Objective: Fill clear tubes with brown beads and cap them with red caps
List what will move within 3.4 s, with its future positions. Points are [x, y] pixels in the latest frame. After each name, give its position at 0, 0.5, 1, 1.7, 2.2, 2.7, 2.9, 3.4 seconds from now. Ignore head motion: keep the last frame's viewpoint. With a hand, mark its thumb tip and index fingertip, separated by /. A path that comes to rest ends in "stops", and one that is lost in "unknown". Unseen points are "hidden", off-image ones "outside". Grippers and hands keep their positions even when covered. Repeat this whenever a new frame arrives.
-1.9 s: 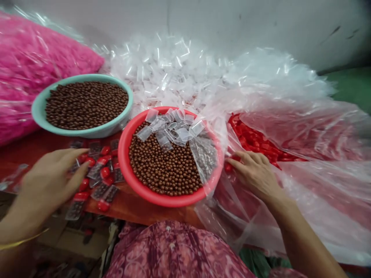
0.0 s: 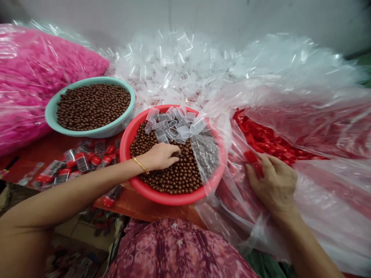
red cap: [250, 157] [259, 152] [192, 145] [184, 137] [187, 138] [184, 145] [183, 147] [183, 151]
left hand: [178, 157]/[178, 157] [185, 158]/[182, 151] [182, 164]/[183, 158] [179, 156]/[180, 152] [179, 155]/[180, 152] [181, 158]/[180, 156] [182, 162]/[178, 157] [185, 164]/[180, 161]
right hand: [247, 163]/[255, 156] [254, 156]/[252, 153] [184, 155]/[183, 148] [184, 141]/[181, 142] [188, 143]/[180, 135] unknown

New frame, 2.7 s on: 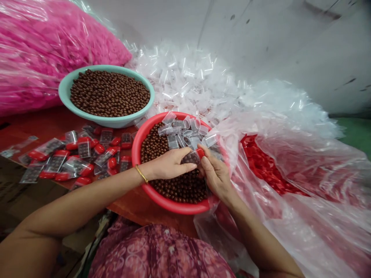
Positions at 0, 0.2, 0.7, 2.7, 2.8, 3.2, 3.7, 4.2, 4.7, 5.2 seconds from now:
clear plastic tube: hidden hidden hidden hidden hidden [168, 129] [176, 142] [186, 157] [187, 159] [190, 149]
red cap: hidden hidden hidden hidden hidden [259, 170] [282, 171] [274, 174] [227, 160] [214, 157]
red cap: hidden hidden hidden hidden hidden hidden hidden [285, 188] [233, 176] [218, 173]
left hand: [195, 166]/[193, 164] [194, 171]/[190, 165] [199, 174]/[193, 169] unknown

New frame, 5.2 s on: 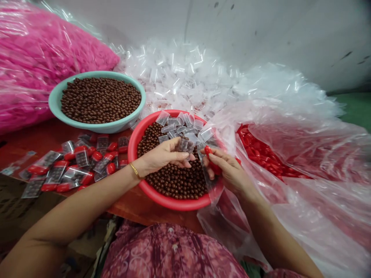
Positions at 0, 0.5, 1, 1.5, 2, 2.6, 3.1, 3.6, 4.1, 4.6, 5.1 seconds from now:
clear plastic tube: [185, 147] [189, 157] [187, 158] [186, 160] [192, 154] [187, 157] [190, 164] [190, 162] [186, 158] [186, 162] [188, 176]
red cap: [209, 151] [217, 151] [213, 150] [206, 149] [205, 162] [198, 167] [213, 160] [203, 156] [194, 153] [192, 159] [194, 175]
red cap: [215, 167] [215, 166] [215, 166] [211, 164] [220, 150] hidden hidden hidden hidden hidden hidden
left hand: [195, 160]/[193, 153] [189, 164]/[196, 157] [191, 169]/[195, 161] [192, 170]/[192, 163] [205, 164]/[199, 158] [201, 167]/[194, 159] [193, 179]/[193, 173] [193, 176]/[194, 169] [196, 168]/[195, 160] [193, 170]/[192, 166] [188, 183]/[186, 181]
right hand: [208, 155]/[203, 157] [210, 155]/[205, 151] [214, 150]/[204, 149] [206, 146]/[197, 152] [212, 151]/[204, 152] [204, 168]/[203, 166] [196, 163]/[193, 156] unknown

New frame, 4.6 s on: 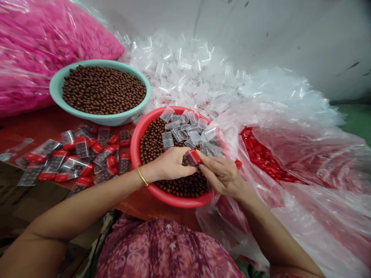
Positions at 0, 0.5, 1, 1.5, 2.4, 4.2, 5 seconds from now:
clear plastic tube: [189, 159] [190, 173] [146, 167] hidden hidden hidden hidden
red cap: [195, 157] [196, 173] [153, 164] hidden hidden hidden hidden
clear plastic tube: hidden hidden hidden hidden [178, 147] [190, 151] [194, 152]
red cap: hidden hidden hidden [236, 167] [249, 166] [228, 165] hidden
left hand: [195, 168]/[194, 164] [189, 180]/[187, 178] [155, 168]/[153, 166] [93, 164]/[95, 161] [175, 153]/[167, 154] [194, 160]/[193, 149] [198, 161]/[200, 154]
right hand: [204, 165]/[192, 154] [199, 146]/[188, 130] [237, 154]/[223, 147] [235, 167]/[237, 159] [228, 166]/[231, 154] [229, 162]/[223, 154] unknown

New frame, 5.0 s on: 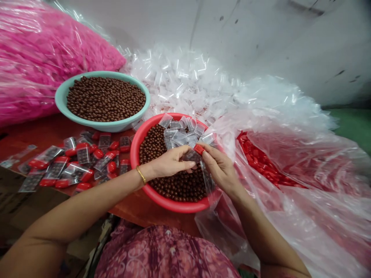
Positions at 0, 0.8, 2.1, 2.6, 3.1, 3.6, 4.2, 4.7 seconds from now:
clear plastic tube: [192, 157] [191, 174] hidden hidden hidden hidden hidden hidden
clear plastic tube: hidden hidden hidden [181, 140] [183, 148] [184, 156] [189, 154] [188, 155]
clear plastic tube: hidden hidden hidden hidden [175, 172] [183, 175] stops
red cap: hidden hidden hidden [236, 191] [245, 188] [251, 189] [243, 166] [207, 138]
red cap: hidden hidden hidden hidden hidden hidden [250, 180] [209, 152]
left hand: [196, 166]/[198, 159] [191, 181]/[186, 177] unknown

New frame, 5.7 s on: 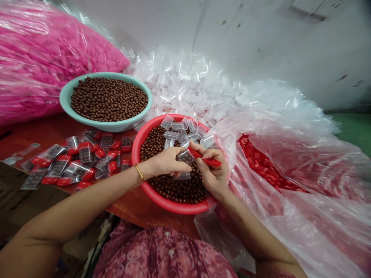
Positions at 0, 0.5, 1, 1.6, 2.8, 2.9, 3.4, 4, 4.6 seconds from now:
clear plastic tube: [186, 158] [190, 159] [190, 158] [193, 164] [190, 161] [190, 161] [191, 165] [189, 175] [197, 185]
red cap: [195, 153] [197, 152] [197, 154] [200, 156] [206, 152] [199, 155] [198, 159] [196, 174] [204, 184]
left hand: [191, 169]/[190, 164] [197, 174]/[195, 169] [195, 174]/[193, 170] [193, 174]/[190, 170] [198, 169]/[194, 165] [198, 170]/[196, 164] [192, 172]/[193, 169] [190, 182]/[187, 179] [196, 189]/[195, 183]
right hand: [199, 158]/[204, 160] [202, 158]/[205, 158] [205, 164]/[200, 156] [207, 169]/[197, 159] [211, 160]/[205, 147] [207, 163]/[198, 151] [204, 169]/[195, 155] [204, 187]/[197, 170] [206, 158]/[193, 136]

